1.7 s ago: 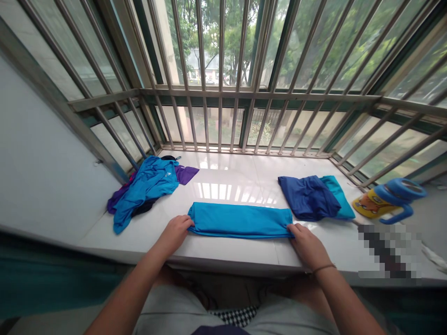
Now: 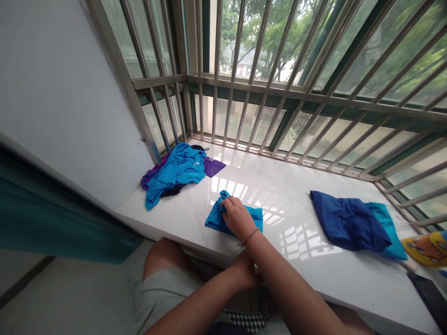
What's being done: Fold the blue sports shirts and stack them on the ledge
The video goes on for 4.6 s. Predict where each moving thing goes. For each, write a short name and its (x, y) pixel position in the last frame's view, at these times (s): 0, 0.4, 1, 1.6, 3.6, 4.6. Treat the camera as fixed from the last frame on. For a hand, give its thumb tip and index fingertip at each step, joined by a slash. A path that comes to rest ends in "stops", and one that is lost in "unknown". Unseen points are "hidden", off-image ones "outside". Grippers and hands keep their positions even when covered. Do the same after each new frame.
plain bright blue shirt: (230, 220) (239, 216) (239, 219) (251, 228) (341, 220) (341, 220)
left hand: (270, 272)/(275, 248) (256, 261)/(254, 249) (233, 211)/(238, 202) (233, 237)/(237, 219) (230, 237)/(234, 223) (193, 201)/(193, 196)
right hand: (225, 210)/(220, 207) (214, 231)/(200, 224) (251, 221)/(258, 218) (273, 226)/(267, 223) (337, 245)/(348, 247) (297, 264)/(293, 253)

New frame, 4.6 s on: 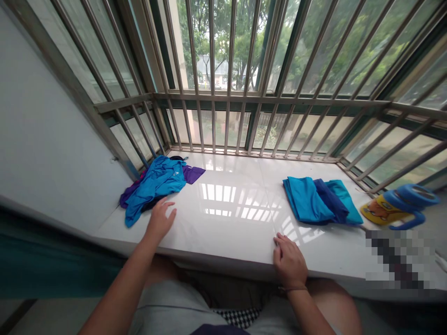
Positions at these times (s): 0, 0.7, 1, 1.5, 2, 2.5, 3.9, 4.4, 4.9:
blue shirt with white marathon print: (158, 183) (174, 187) (231, 235) (236, 230) (237, 231) (229, 242) (226, 264) (213, 296) (218, 293)
left hand: (174, 210)/(173, 205) (193, 212)/(203, 210) (264, 328)/(276, 333) (218, 242)/(221, 231) (218, 243)/(222, 232) (215, 244)/(221, 235) (238, 312)/(240, 315) (188, 274)/(181, 278) (173, 251)/(172, 262)
right hand: (276, 249)/(273, 239) (276, 248)/(272, 239) (276, 247)/(272, 239) (275, 244)/(275, 247) (268, 235)/(271, 230) (239, 285)/(245, 294) (243, 300)/(246, 272) (254, 292)/(251, 297) outside/(258, 301)

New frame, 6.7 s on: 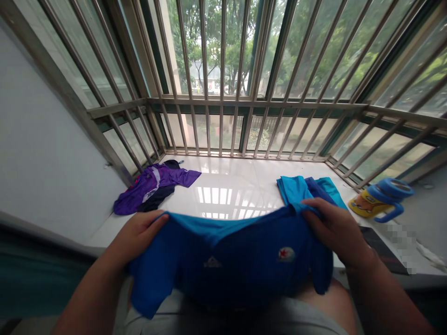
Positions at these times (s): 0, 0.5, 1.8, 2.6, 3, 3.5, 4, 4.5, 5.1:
blue shirt with white marathon print: (234, 256) (235, 227) (234, 232) (231, 234) (238, 233) stops
right hand: (301, 210)/(296, 206) (253, 217)/(251, 208) (251, 243)/(249, 228) (197, 229)/(199, 214) (209, 224)/(209, 206) (218, 222)/(210, 222) (211, 221)/(206, 219) stops

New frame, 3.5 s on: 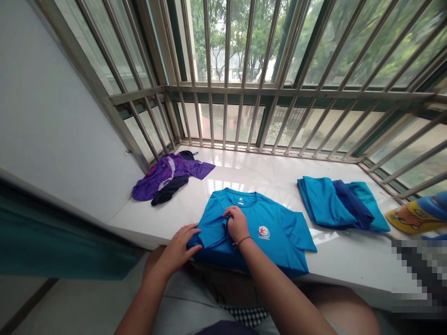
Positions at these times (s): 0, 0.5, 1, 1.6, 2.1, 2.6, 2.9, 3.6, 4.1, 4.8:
blue shirt with white marathon print: (251, 232) (250, 232) (250, 232) (248, 231) (248, 231) (249, 231) (247, 231) (247, 230) (248, 230) (243, 229)
left hand: (197, 243)/(201, 231) (193, 236)/(198, 234) (184, 235)/(193, 234) (214, 201)/(219, 197) (207, 197)/(213, 195) (211, 234)/(215, 219) stops
right hand: (231, 218)/(223, 217) (224, 215)/(220, 213) (221, 216)/(219, 211) (221, 216)/(219, 211) (221, 217)/(219, 214) (219, 219)/(217, 216) (279, 223)/(275, 221) (313, 239)/(317, 239) (313, 239)/(316, 236) (278, 257)/(270, 257)

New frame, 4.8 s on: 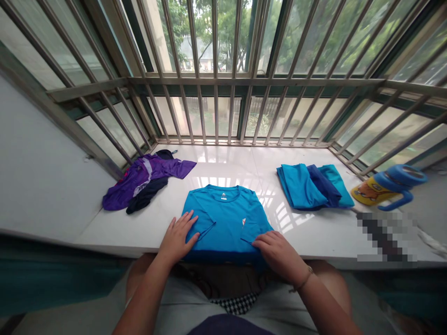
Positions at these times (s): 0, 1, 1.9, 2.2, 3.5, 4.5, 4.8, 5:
left hand: (196, 232)/(198, 217) (202, 227)/(207, 213) (261, 242)/(262, 243) (263, 254)/(263, 238) (259, 248)/(258, 245) (193, 197)/(192, 196) (191, 197)/(192, 194) (191, 190)/(190, 188)
right hand: (260, 246)/(253, 247) (281, 245)/(275, 237) (279, 243)/(273, 239) (281, 233)/(277, 235) (272, 235)/(270, 235) (256, 201)/(255, 197) (255, 201)/(258, 198) (255, 193)/(257, 192)

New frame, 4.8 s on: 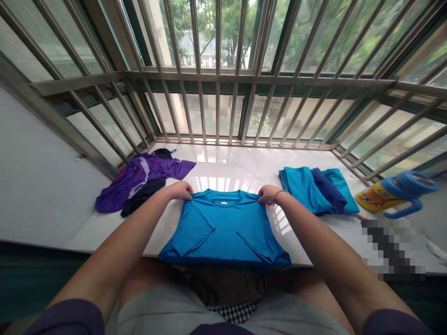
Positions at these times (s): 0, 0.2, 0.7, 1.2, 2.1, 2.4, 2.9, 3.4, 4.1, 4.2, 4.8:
left hand: (189, 199)/(191, 196) (190, 192)/(188, 190) (189, 182)/(189, 181) (184, 217)/(186, 219) (197, 173)/(197, 173) (191, 190)/(191, 190) (181, 238)/(186, 236) (181, 236)/(186, 234) (182, 236)/(186, 234) (182, 237)/(186, 235) (183, 222)/(177, 217)
right hand: (256, 204)/(259, 202) (256, 196)/(258, 195) (269, 183)/(266, 182) (275, 226)/(267, 224) (262, 178)/(260, 176) (274, 196)/(268, 193) (275, 245)/(267, 240) (279, 245)/(282, 247) (292, 246)/(293, 253) (286, 244)/(289, 251) (274, 233)/(279, 240)

